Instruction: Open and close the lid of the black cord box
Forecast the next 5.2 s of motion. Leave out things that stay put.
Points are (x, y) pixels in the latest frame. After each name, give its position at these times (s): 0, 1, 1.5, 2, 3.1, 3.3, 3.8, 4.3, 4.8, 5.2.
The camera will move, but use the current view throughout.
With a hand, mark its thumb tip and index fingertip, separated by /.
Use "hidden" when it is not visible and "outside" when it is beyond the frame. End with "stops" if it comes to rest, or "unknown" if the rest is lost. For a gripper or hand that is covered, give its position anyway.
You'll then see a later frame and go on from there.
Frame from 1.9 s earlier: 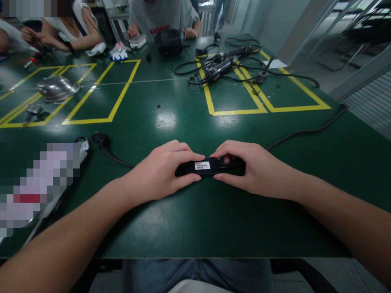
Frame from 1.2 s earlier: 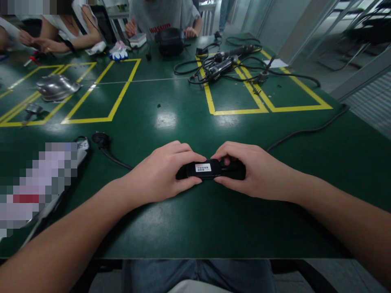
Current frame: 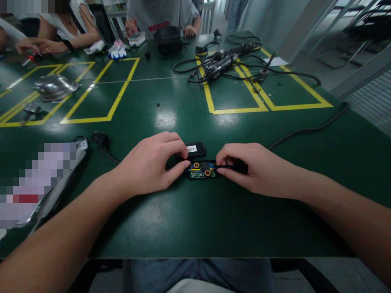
black cord box lid with white label: (191, 149) (191, 149) (191, 149) (190, 149) (204, 167) stops
left hand: (187, 163)/(185, 163) (182, 171)/(183, 177) (184, 171)/(182, 178) (186, 156)/(193, 145) (196, 178)/(206, 164) stops
right hand: (219, 169)/(220, 171) (221, 169)/(221, 173) (222, 168)/(221, 175) (233, 160)/(229, 167) (230, 158)/(225, 163) (227, 159)/(223, 163) (218, 163)/(211, 161) (213, 168)/(211, 165) stops

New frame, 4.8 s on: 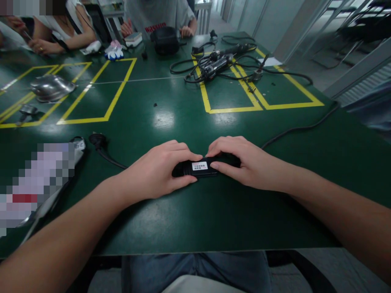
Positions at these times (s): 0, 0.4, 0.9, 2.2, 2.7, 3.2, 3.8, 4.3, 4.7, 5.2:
black cord box lid with white label: (200, 166) (202, 166) (189, 144) (189, 148) (189, 148) (190, 148) (201, 167) stops
left hand: (194, 178)/(203, 162) (194, 177)/(203, 164) (184, 155)/(183, 148) (182, 170)/(182, 176) (183, 170)/(178, 178) (185, 156)/(188, 153) (193, 179)/(204, 164) stops
right hand: (210, 165)/(208, 163) (211, 166)/(208, 165) (217, 161)/(215, 159) (218, 165)/(219, 171) (216, 168)/(220, 175) (217, 169)/(221, 174) (221, 156)/(218, 159) (214, 178)/(213, 168) stops

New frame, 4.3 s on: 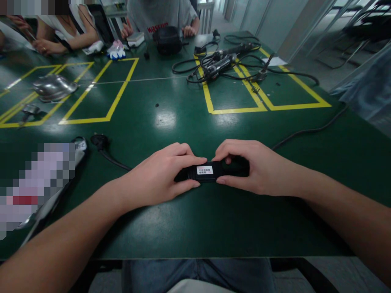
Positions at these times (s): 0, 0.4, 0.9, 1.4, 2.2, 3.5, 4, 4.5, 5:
black cord box lid with white label: (205, 170) (205, 170) (205, 170) (205, 170) (206, 170) (194, 152) (194, 152) (194, 152) (198, 151)
left hand: (197, 181)/(209, 166) (196, 183)/(208, 166) (196, 182)/(208, 165) (196, 182)/(208, 165) (196, 182)/(207, 166) (188, 176)/(185, 179) (185, 174)/(184, 179) (185, 172)/(186, 177) (190, 162)/(197, 135)
right hand: (217, 180)/(215, 169) (215, 181)/(214, 170) (217, 180)/(214, 170) (218, 179)/(214, 169) (217, 179)/(214, 169) (221, 175)/(223, 176) (223, 172)/(226, 177) (220, 172)/(226, 179) (227, 153)/(232, 163)

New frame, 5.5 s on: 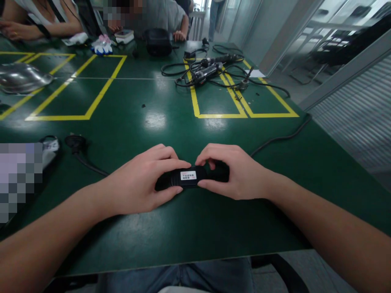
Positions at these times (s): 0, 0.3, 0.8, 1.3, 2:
black cord box lid with white label: (189, 175) (188, 174) (180, 153) (175, 150) (175, 150)
left hand: (179, 184)/(192, 171) (179, 183)/(191, 172) (176, 166)/(178, 153) (174, 172)/(170, 171) (169, 177)/(171, 183)
right hand: (198, 181)/(199, 170) (197, 188)/(199, 173) (197, 182)/(207, 159) (203, 181)/(207, 179) (205, 176)/(208, 179)

